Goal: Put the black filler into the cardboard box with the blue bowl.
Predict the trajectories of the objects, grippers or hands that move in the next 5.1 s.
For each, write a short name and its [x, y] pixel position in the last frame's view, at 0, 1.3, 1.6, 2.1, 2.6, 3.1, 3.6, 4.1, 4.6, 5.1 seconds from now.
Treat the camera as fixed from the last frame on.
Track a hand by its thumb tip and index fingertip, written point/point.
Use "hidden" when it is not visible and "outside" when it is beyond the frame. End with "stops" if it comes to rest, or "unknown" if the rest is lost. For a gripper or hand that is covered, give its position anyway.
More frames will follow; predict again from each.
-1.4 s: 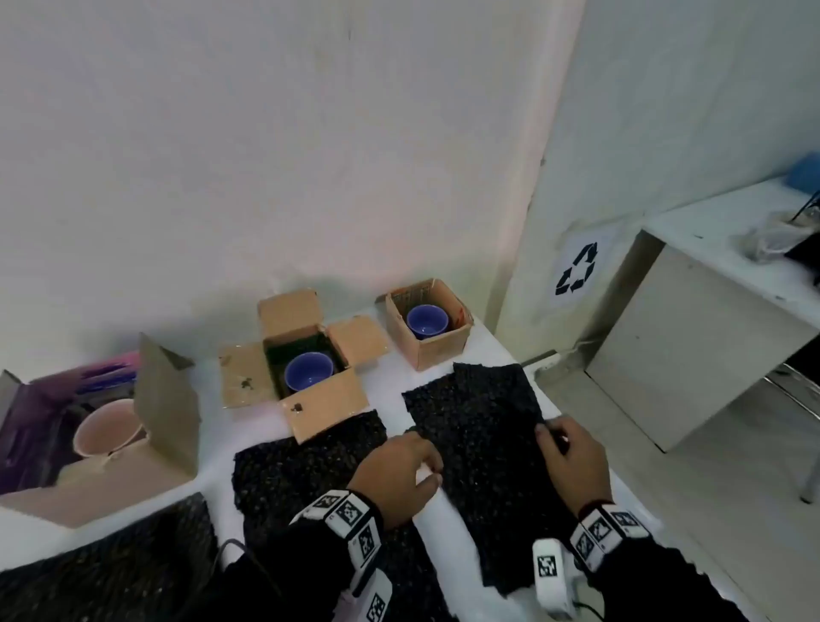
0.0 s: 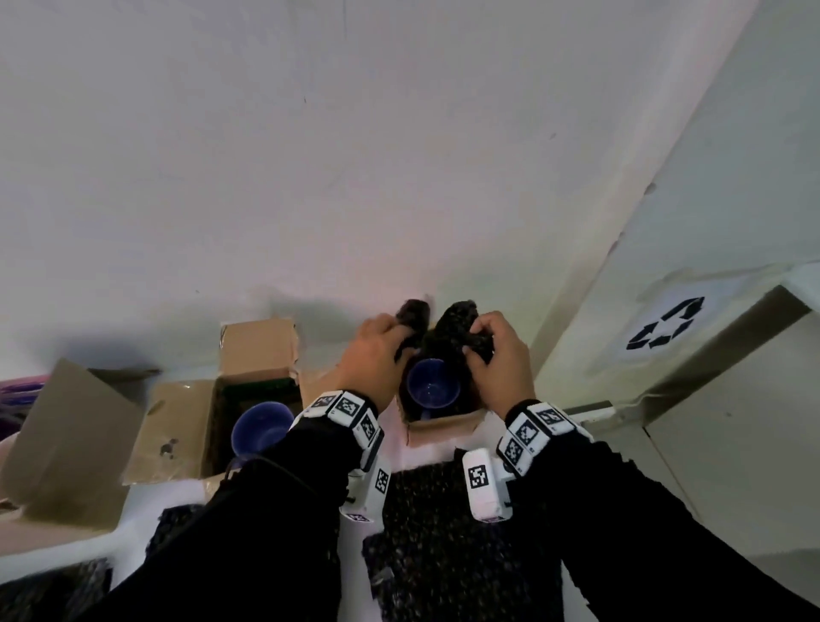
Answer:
black bubble wrap sheet: [446, 328] [422, 349] [425, 348] [430, 347] [432, 347] [424, 357] stops
black bubble wrap sheet: [455, 545] [455, 545] [455, 545] [455, 545] [455, 545] [455, 545] [468, 598] [468, 507] [473, 513] [443, 467]
left hand: [411, 353]/[410, 340] [406, 354]/[399, 349] [422, 385]/[408, 360] [415, 347]/[402, 357] [416, 358]/[407, 344] [421, 372]/[402, 375] [432, 522]/[428, 503] [427, 555]/[422, 517] [437, 528]/[431, 536] [418, 489]/[422, 475]
right hand: [472, 355]/[472, 334] [440, 348]/[441, 345] [458, 356]/[446, 354] [467, 364]/[453, 360] [459, 360]/[452, 359] [469, 375]/[458, 371] [475, 571]/[483, 510] [511, 520]/[507, 483] [492, 480]/[488, 522] [478, 496]/[446, 472]

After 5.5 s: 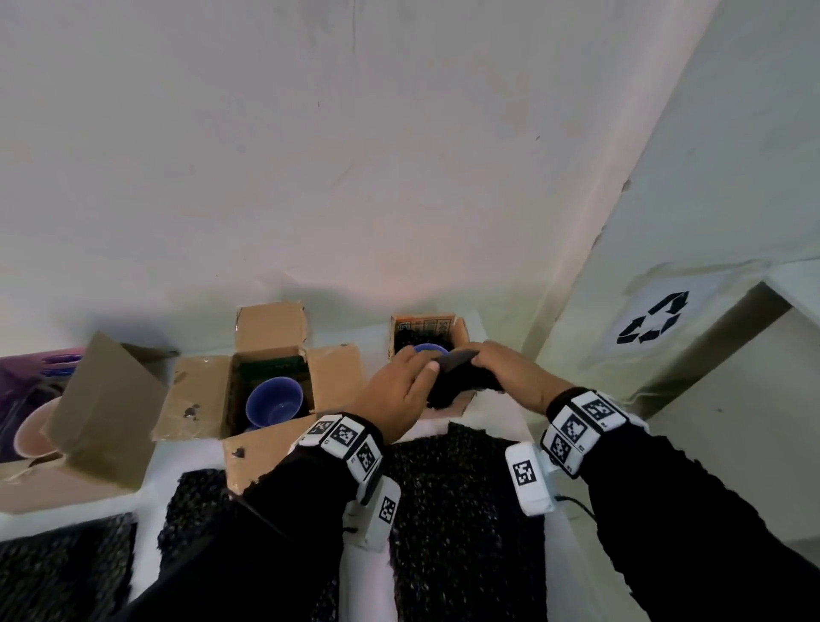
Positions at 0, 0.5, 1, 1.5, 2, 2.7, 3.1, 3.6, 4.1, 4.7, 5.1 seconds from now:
black bubble wrap sheet: [465, 526] [465, 526] [465, 526] [465, 526] [465, 526] [465, 526] [465, 526] [465, 526] [465, 526] [461, 549] [447, 445]
left hand: [438, 365]/[448, 358] [438, 408]/[452, 393] [452, 398]/[445, 375] [439, 409]/[454, 390] [443, 401]/[437, 386] [441, 399]/[444, 388] [440, 405]/[441, 393] [438, 420]/[443, 392] [436, 519]/[437, 467] [455, 521]/[448, 492] [411, 468]/[447, 437]
right hand: [470, 356]/[447, 359] [471, 352]/[463, 359] [451, 356]/[458, 354] [457, 354]/[455, 348] [461, 355]/[448, 349] [467, 363]/[463, 362] [466, 364]/[466, 365] [449, 379]/[463, 391] [466, 520]/[505, 508] [496, 489]/[495, 481] [454, 510]/[471, 507]

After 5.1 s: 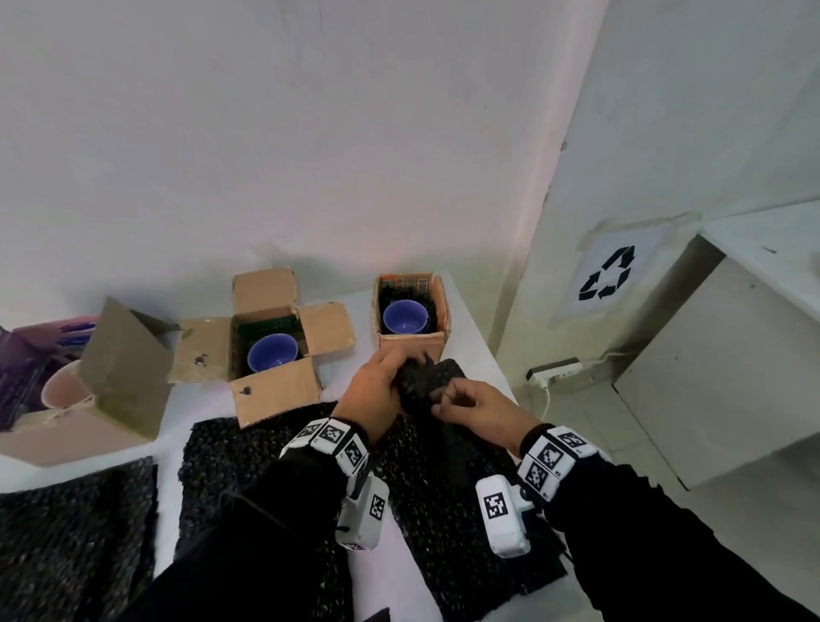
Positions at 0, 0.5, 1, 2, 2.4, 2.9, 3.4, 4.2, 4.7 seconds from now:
black bubble wrap sheet: [429, 391] [411, 350] [412, 344] [413, 354] [410, 354] [409, 354] [410, 357] [413, 357] [414, 347]
left hand: [394, 386]/[422, 356] [384, 340]/[385, 326] [379, 337]/[395, 320] [406, 343]/[391, 344] [376, 344]/[389, 333] [368, 339]/[383, 337] [383, 347]/[376, 346] [368, 346]/[379, 339] [390, 350]/[387, 337]
right hand: [432, 414]/[445, 411] [437, 350]/[432, 335] [438, 324]/[425, 323] [416, 334]/[424, 340] [417, 333]/[409, 336] [424, 320]/[407, 324] [429, 315]/[417, 322] [443, 354]/[430, 330] [445, 353]/[432, 329]

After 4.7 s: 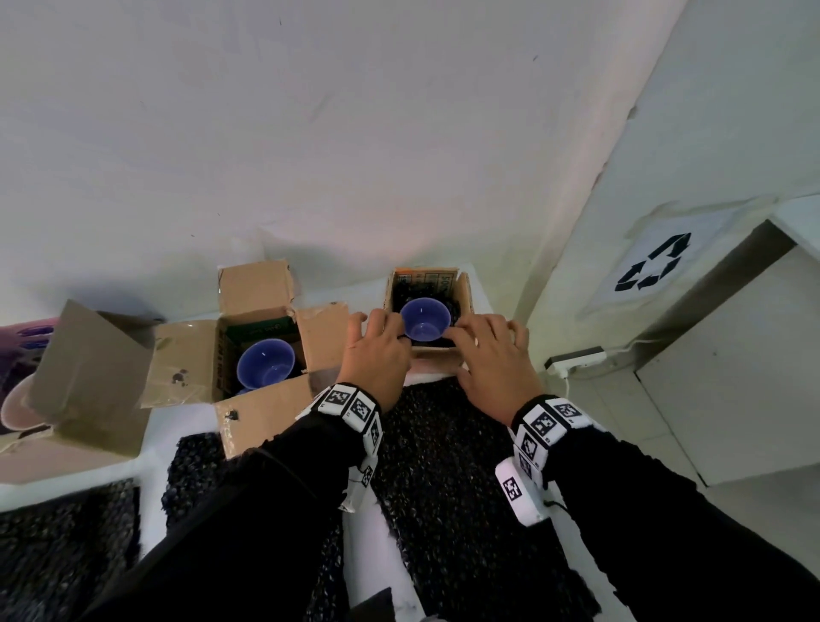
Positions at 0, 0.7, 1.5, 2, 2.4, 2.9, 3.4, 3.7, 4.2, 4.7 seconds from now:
black bubble wrap sheet: [464, 500] [462, 534] [463, 405] [424, 302] [425, 276] [433, 281] [430, 281] [430, 278] [434, 277] [446, 275]
left hand: [402, 364]/[399, 347] [436, 478]/[452, 406] [412, 398]/[395, 402] [402, 359]/[403, 331] [388, 342]/[402, 314] [402, 331]/[395, 335] [406, 337]/[392, 342] [410, 348]/[399, 324] [395, 358]/[393, 329] [392, 356]/[385, 345]
right hand: [466, 371]/[452, 342] [469, 455]/[468, 448] [478, 383]/[471, 388] [468, 286]/[452, 281] [431, 285]/[420, 285] [429, 307]/[411, 292] [426, 318]/[408, 318] [424, 322]/[399, 304] [420, 317]/[393, 301] [426, 317]/[407, 302]

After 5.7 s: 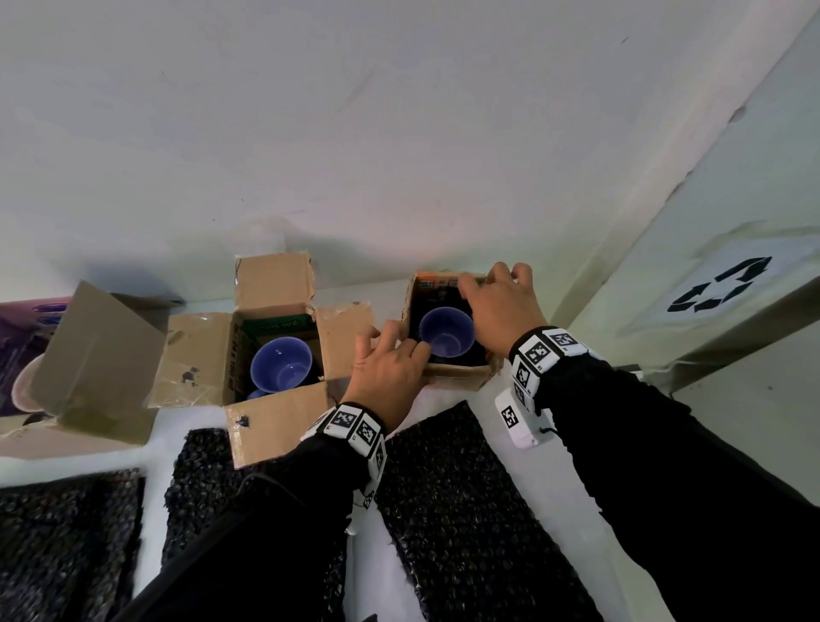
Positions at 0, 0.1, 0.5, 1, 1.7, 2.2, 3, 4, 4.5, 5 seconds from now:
black bubble wrap sheet: [474, 519] [474, 519] [474, 519] [474, 519] [474, 519] [474, 542] [469, 439] [454, 314] [445, 312] [445, 308]
small cardboard box with blue bowl: [450, 332] [450, 332] [451, 332] [453, 335] [455, 336] [456, 347] stops
left hand: [425, 380]/[414, 362] [421, 380]/[413, 363] [417, 377]/[412, 367] [426, 381]/[418, 366] [413, 376]/[421, 374] [421, 436]/[420, 393] [406, 393]/[410, 388] [423, 363]/[430, 327] [410, 354]/[431, 339] [424, 355]/[431, 351]
right hand: [479, 307]/[465, 292] [472, 309]/[455, 286] [482, 313]/[481, 318] [491, 334]/[487, 328] [469, 381]/[464, 380] [461, 481]/[481, 432] [516, 410]/[517, 412] [491, 381]/[479, 353] [508, 364]/[493, 365] [470, 358]/[479, 368]

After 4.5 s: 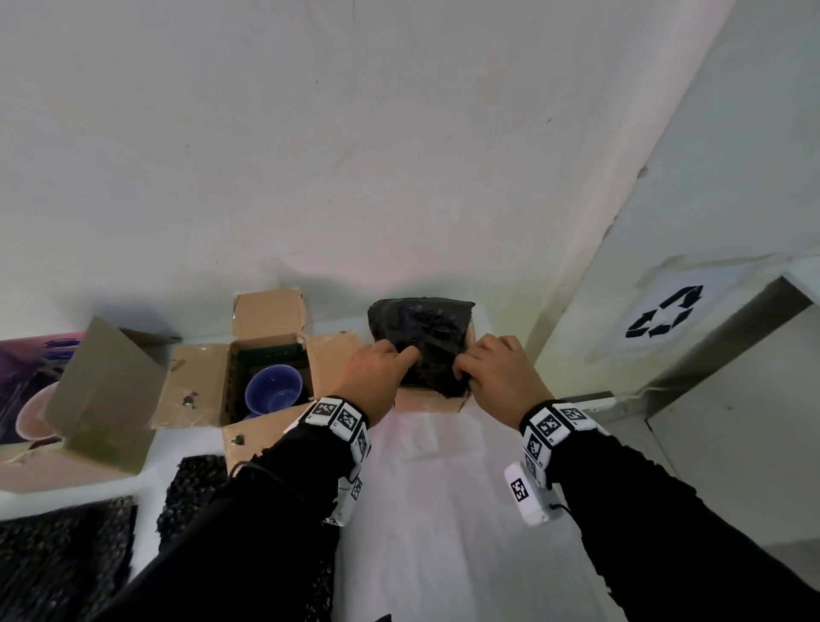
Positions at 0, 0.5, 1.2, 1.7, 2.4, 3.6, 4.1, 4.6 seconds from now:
black bubble wrap sheet: [423, 339] [423, 335] [418, 344] [421, 375] [426, 385] [428, 395] [430, 398] [428, 405]
small cardboard box with blue bowl: [429, 364] [429, 364] [425, 376] [427, 413] [432, 406] stops
left hand: [391, 375]/[410, 361] [404, 376]/[409, 372] [392, 414]/[394, 412] [389, 458]/[415, 443] [399, 373]/[396, 334] [411, 384]/[415, 368] [414, 391]/[394, 387] [409, 389]/[406, 375]
right hand: [477, 380]/[464, 382] [444, 377]/[453, 386] [471, 422]/[463, 413] [465, 459]/[459, 453] [468, 376]/[455, 365] [444, 376]/[437, 368] [461, 381]/[451, 372] [453, 380]/[451, 384]

